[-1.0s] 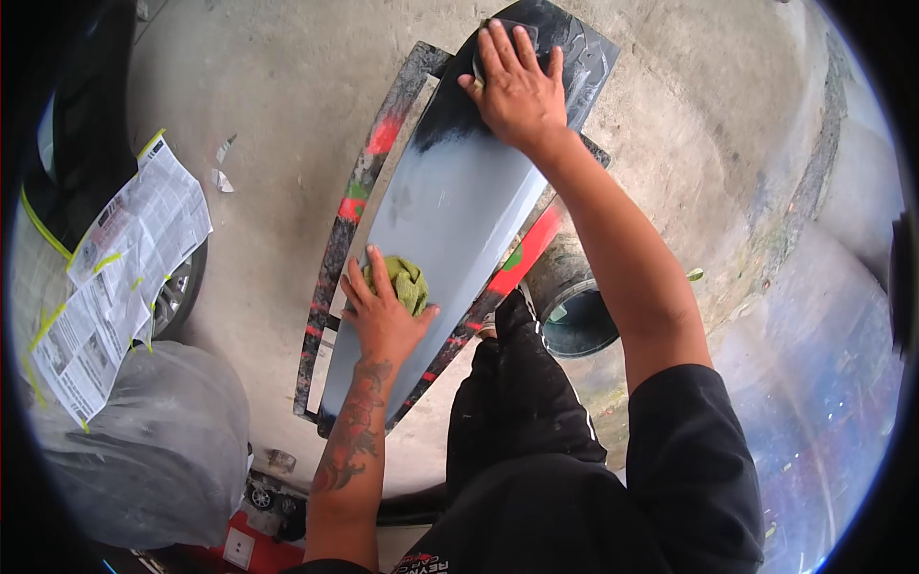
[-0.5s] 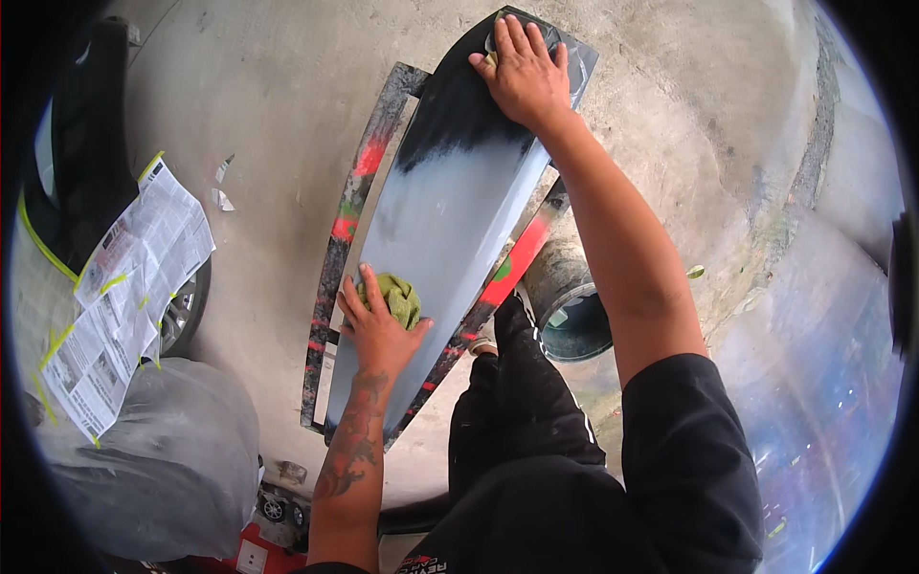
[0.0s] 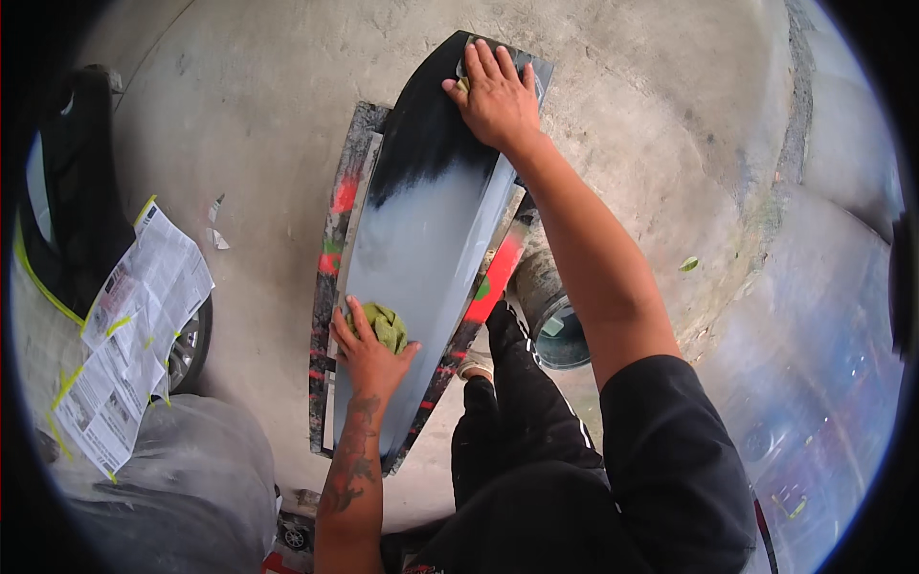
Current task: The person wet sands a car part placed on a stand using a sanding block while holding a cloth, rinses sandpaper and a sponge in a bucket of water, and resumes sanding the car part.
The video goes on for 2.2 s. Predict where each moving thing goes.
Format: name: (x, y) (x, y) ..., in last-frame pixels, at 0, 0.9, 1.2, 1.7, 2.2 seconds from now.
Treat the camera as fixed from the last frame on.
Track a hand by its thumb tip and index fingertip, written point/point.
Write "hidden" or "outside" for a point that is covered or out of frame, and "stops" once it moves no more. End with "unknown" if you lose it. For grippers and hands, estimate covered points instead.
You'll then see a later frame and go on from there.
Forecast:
dark sanding block with yellow sponge: (481, 77) (523, 79) (442, 214) (433, 186) (449, 149)
right hand: (442, 87)/(469, 45) (481, 94)/(513, 59) (426, 244)/(419, 184) (416, 222)/(412, 162) (419, 176)/(425, 115)

